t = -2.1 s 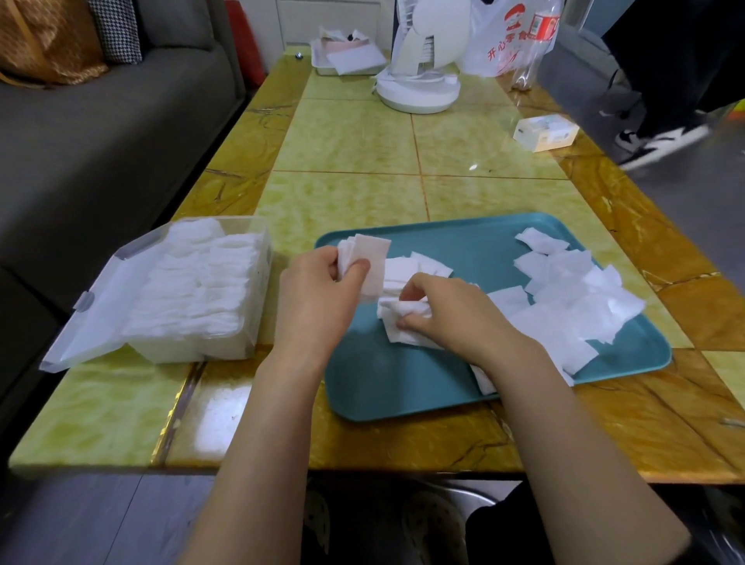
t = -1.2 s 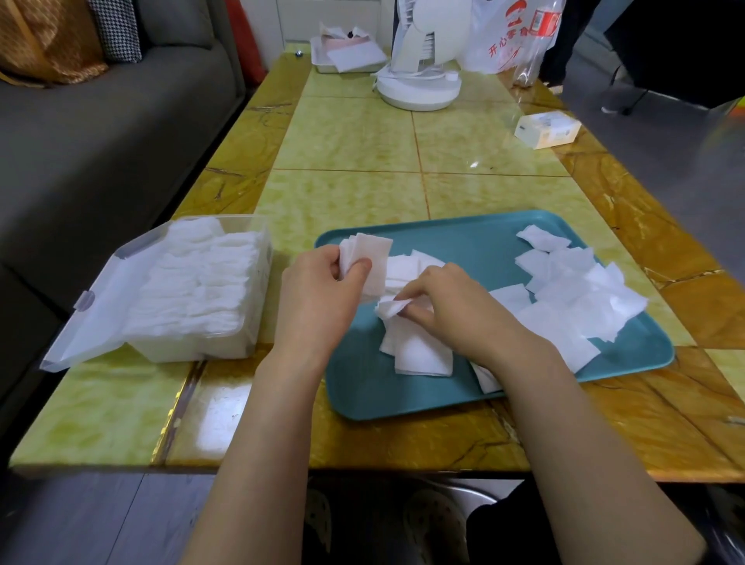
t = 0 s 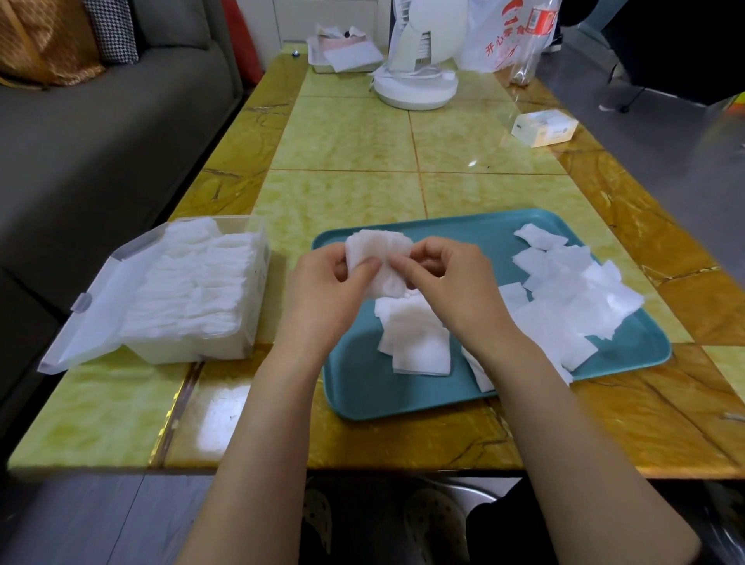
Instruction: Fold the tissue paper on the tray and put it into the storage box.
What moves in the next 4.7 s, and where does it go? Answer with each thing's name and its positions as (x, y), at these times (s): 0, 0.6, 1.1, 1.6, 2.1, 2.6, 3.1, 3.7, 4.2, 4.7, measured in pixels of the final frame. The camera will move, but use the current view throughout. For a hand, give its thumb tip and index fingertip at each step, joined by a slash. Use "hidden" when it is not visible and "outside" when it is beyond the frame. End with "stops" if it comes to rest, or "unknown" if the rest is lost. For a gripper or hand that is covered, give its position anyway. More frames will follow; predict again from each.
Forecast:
stack of folded white tissues: (378, 259) (367, 261) (353, 257) (391, 259) (380, 261) (363, 258) (357, 253) (380, 255) (381, 258) (360, 255)
white tissue piece: (421, 350) (423, 338) (404, 287) (400, 258) hidden hidden hidden hidden hidden hidden
white tissue piece: hidden hidden hidden (402, 332) (402, 332) (397, 331) (401, 298) (397, 258) hidden hidden
left hand: (380, 253)/(371, 270) (354, 255)/(348, 277) (342, 253)/(339, 272) (387, 256)/(393, 274) (382, 260)/(376, 270) (360, 256)/(356, 271) (353, 250)/(351, 261) (381, 245)/(383, 265) (397, 252)/(391, 271) (351, 249)/(353, 265)
right hand: (390, 257)/(400, 267) (407, 348)/(396, 318) (392, 268)/(403, 266) (402, 241)/(409, 238) (406, 264)/(406, 259) (379, 312)/(396, 289) (400, 277)/(408, 288) (397, 249)/(402, 254) (394, 248)/(406, 267) (386, 339)/(395, 303)

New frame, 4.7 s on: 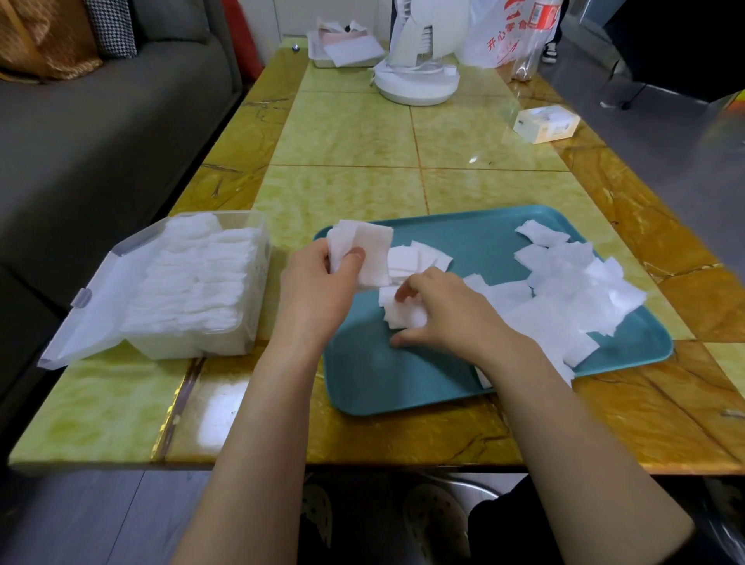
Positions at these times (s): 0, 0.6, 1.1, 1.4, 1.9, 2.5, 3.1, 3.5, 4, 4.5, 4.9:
stack of folded white tissues: (362, 250) (355, 249) (384, 254) (383, 256) (377, 265) (336, 267) (236, 207) (232, 222) (240, 221) (236, 228) (243, 224)
white tissue piece: (406, 311) (416, 245) (396, 256) hidden hidden hidden hidden hidden hidden hidden hidden
left hand: (353, 244)/(355, 261) (347, 242)/(351, 258) (373, 253)/(375, 270) (365, 255)/(377, 266) (369, 269)/(363, 278) (286, 263)/(286, 249) (205, 274)/(212, 260) (206, 274)/(210, 258) stops
right hand: (388, 336)/(396, 299) (424, 224)/(424, 233) (393, 241)/(396, 246) (389, 243)/(399, 252) (400, 258)/(412, 224) (330, 274)/(339, 267) (243, 217)/(238, 202) (242, 222)/(242, 222) (229, 217)/(235, 211) (240, 221)/(241, 235) (248, 228)/(242, 235)

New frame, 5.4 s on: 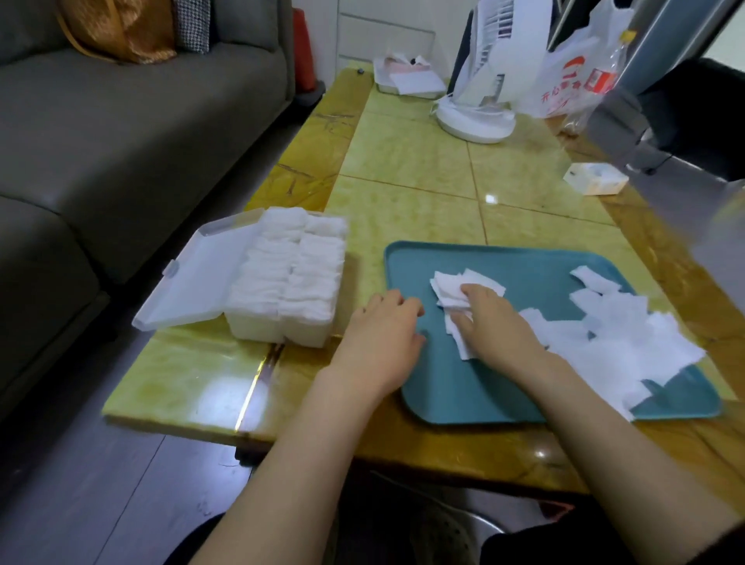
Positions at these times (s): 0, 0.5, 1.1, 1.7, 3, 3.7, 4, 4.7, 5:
stack of folded white tissues: hidden hidden (457, 309) (464, 291) (423, 270) (445, 276) (447, 278) (467, 292) (466, 294)
white tissue piece: hidden hidden hidden hidden (423, 329) (461, 309) (454, 305) (469, 297) hidden
left hand: (421, 324)/(420, 301) (422, 283)/(412, 284) (438, 308)/(440, 301) (440, 307)/(443, 300) (414, 265)/(411, 270) (447, 286)/(456, 299) (457, 291)/(469, 291) (456, 291)/(473, 302) (453, 268)/(471, 299)
right hand: (454, 313)/(462, 290) (466, 287)/(457, 305) (472, 288)/(479, 284) (481, 278)/(483, 280) (422, 319)/(438, 321) (459, 289)/(464, 279) (462, 288)/(468, 279) (476, 275)/(488, 275) (475, 276)/(486, 275)

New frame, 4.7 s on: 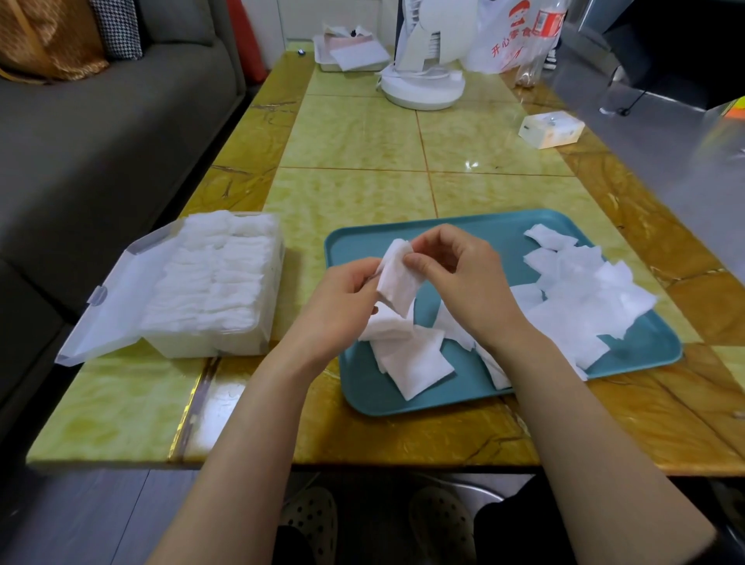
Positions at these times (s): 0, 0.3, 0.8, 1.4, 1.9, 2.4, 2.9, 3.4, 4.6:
stack of folded white tissues: (396, 275) (393, 277) (352, 264) (338, 265) (373, 265) (382, 273) (359, 266) (347, 265) (354, 266)
white tissue piece: hidden hidden (375, 313) (377, 297) (382, 267) hidden hidden hidden hidden
white tissue piece: hidden hidden hidden hidden (390, 319) (390, 319) (390, 311) (400, 271) (395, 269)
left hand: (385, 275)/(406, 283) (376, 251)/(401, 281) (342, 261)/(340, 271) (324, 262)/(328, 262) (371, 256)/(385, 266) (371, 240)/(385, 276) (348, 257)/(350, 272) (340, 254)/(348, 263) (350, 254)/(364, 272)
right hand: (403, 255)/(409, 254) (401, 257)/(408, 255) (368, 305)/(378, 286) (379, 281)/(393, 295) (379, 263)/(379, 264) (380, 262)/(395, 271) (386, 308)/(414, 294) (407, 262)/(413, 257) (397, 257)/(397, 257)

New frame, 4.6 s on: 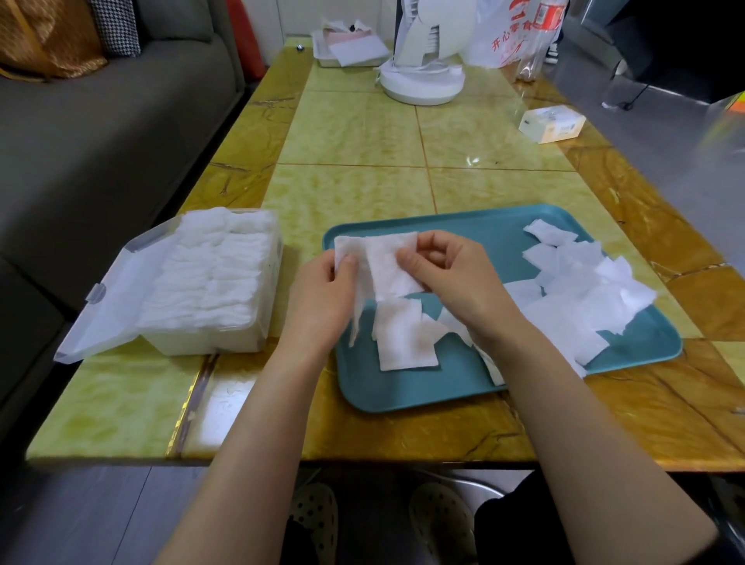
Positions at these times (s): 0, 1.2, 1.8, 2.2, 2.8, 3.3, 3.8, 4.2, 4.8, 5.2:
stack of folded white tissues: (352, 262) (353, 263) (362, 266) (388, 278) (357, 267) (352, 265) (383, 263) (387, 269) (368, 265) (362, 265)
white tissue piece: (392, 266) (375, 368) (387, 277) hidden hidden hidden hidden hidden hidden hidden
white tissue piece: (406, 343) (406, 343) (406, 343) (406, 343) (404, 344) (398, 298) (393, 263) hidden hidden hidden
white tissue piece: hidden hidden hidden hidden hidden hidden (396, 312) (396, 312) (395, 304) (412, 308)
left hand: (348, 251)/(362, 268) (346, 254)/(352, 268) (369, 259)/(377, 275) (388, 243)/(403, 277) (346, 254)/(350, 269) (342, 255)/(347, 271) (378, 251)/(392, 267) (376, 232)/(392, 271) (361, 259)/(359, 269) (356, 256)/(360, 264)
right hand: (395, 253)/(395, 253) (357, 373)/(362, 337) (378, 268)/(382, 265) (379, 270)/(391, 262) (388, 347)/(384, 317) (386, 298)/(400, 300) (382, 255)/(389, 264) (378, 259)/(398, 264) (383, 324)/(400, 282) (398, 319)/(411, 299)

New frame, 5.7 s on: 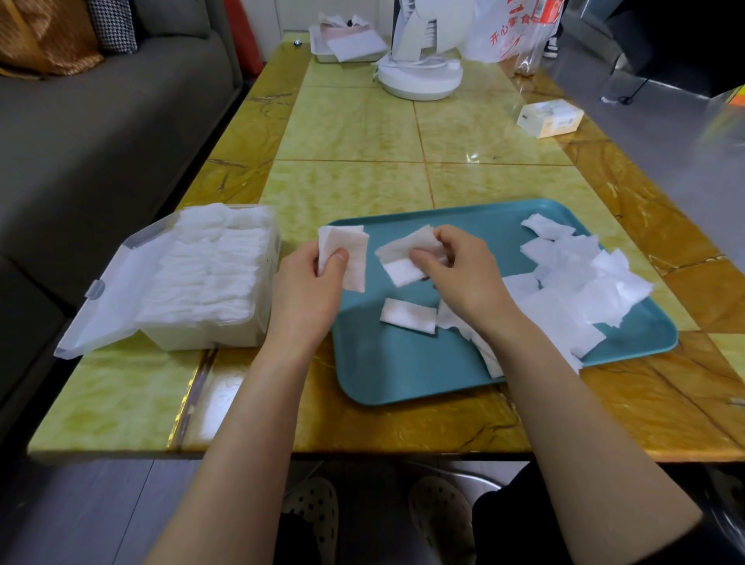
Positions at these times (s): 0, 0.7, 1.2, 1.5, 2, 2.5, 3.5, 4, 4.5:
stack of folded white tissues: (343, 256) (384, 268) (367, 262) (349, 252) (279, 166) (241, 186) (250, 221) (256, 221) (239, 223)
white tissue piece: (409, 255) (391, 269) hidden hidden hidden hidden hidden hidden hidden
left hand: (336, 247)/(345, 258) (367, 246)/(379, 279) (351, 278)/(364, 273) (307, 246)/(313, 240) (268, 226)/(256, 198) (279, 240)/(260, 212) (281, 249)/(260, 227) (280, 245)/(265, 217) (343, 248)/(343, 231)
right hand: (411, 251)/(418, 256) (381, 269)/(390, 242) (360, 276)/(365, 250) (357, 255)/(365, 251) (287, 179)/(296, 168) (248, 205)/(264, 193) (254, 211)/(263, 212) (265, 210)/(253, 216) (391, 303)/(402, 272)

